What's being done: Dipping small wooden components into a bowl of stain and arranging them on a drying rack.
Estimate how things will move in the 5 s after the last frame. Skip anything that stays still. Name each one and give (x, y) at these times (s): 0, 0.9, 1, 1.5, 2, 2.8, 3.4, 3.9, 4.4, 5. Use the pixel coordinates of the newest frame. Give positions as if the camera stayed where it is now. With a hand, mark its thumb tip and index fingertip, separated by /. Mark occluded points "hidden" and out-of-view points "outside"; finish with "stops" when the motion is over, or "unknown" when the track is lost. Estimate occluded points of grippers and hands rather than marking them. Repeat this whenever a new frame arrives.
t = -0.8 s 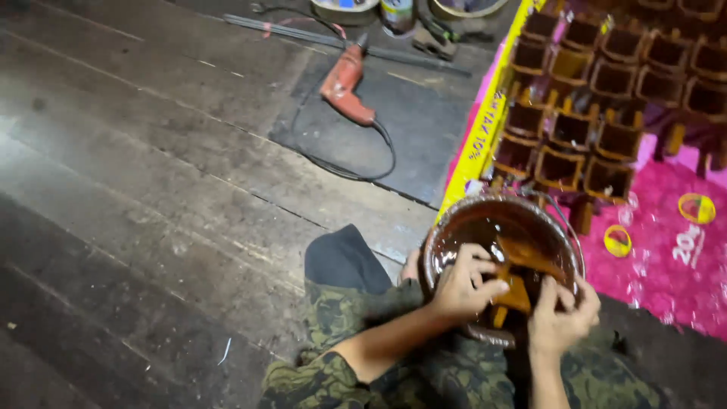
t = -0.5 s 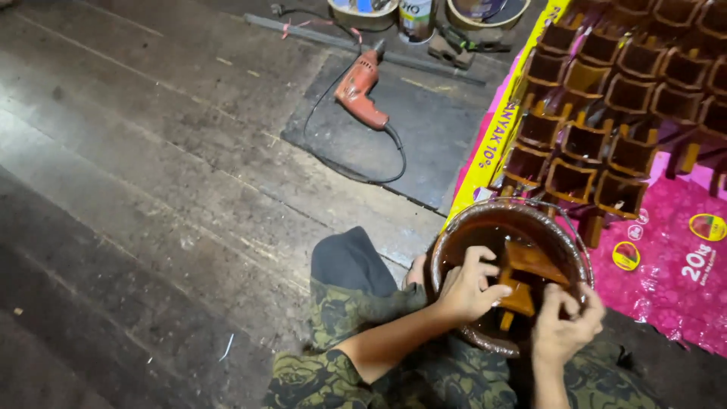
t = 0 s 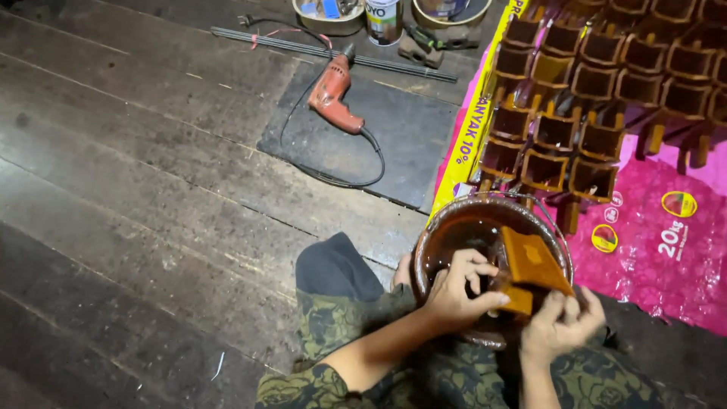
stained wooden box piece with peg handle: (526, 273) (514, 267) (508, 269) (504, 274) (505, 271) (501, 277) (512, 270) (509, 282) (504, 279) (517, 279)
left hand: (502, 300)/(481, 261) (499, 286)/(473, 251) (499, 283)/(474, 250) (503, 292)/(501, 247) (504, 287)/(509, 241) (492, 298)/(460, 259) (492, 274)/(465, 236) (485, 293)/(472, 256) (476, 302)/(459, 262) (467, 286)/(447, 244)
right hand: (563, 295)/(585, 291) (549, 286)/(563, 277) (550, 288)/(553, 275) (512, 291)/(522, 247) (515, 276)/(517, 239) (518, 274)/(560, 270) (529, 279)/(576, 259) (520, 297)/(555, 291) (513, 309)/(533, 303) (540, 292)/(570, 289)

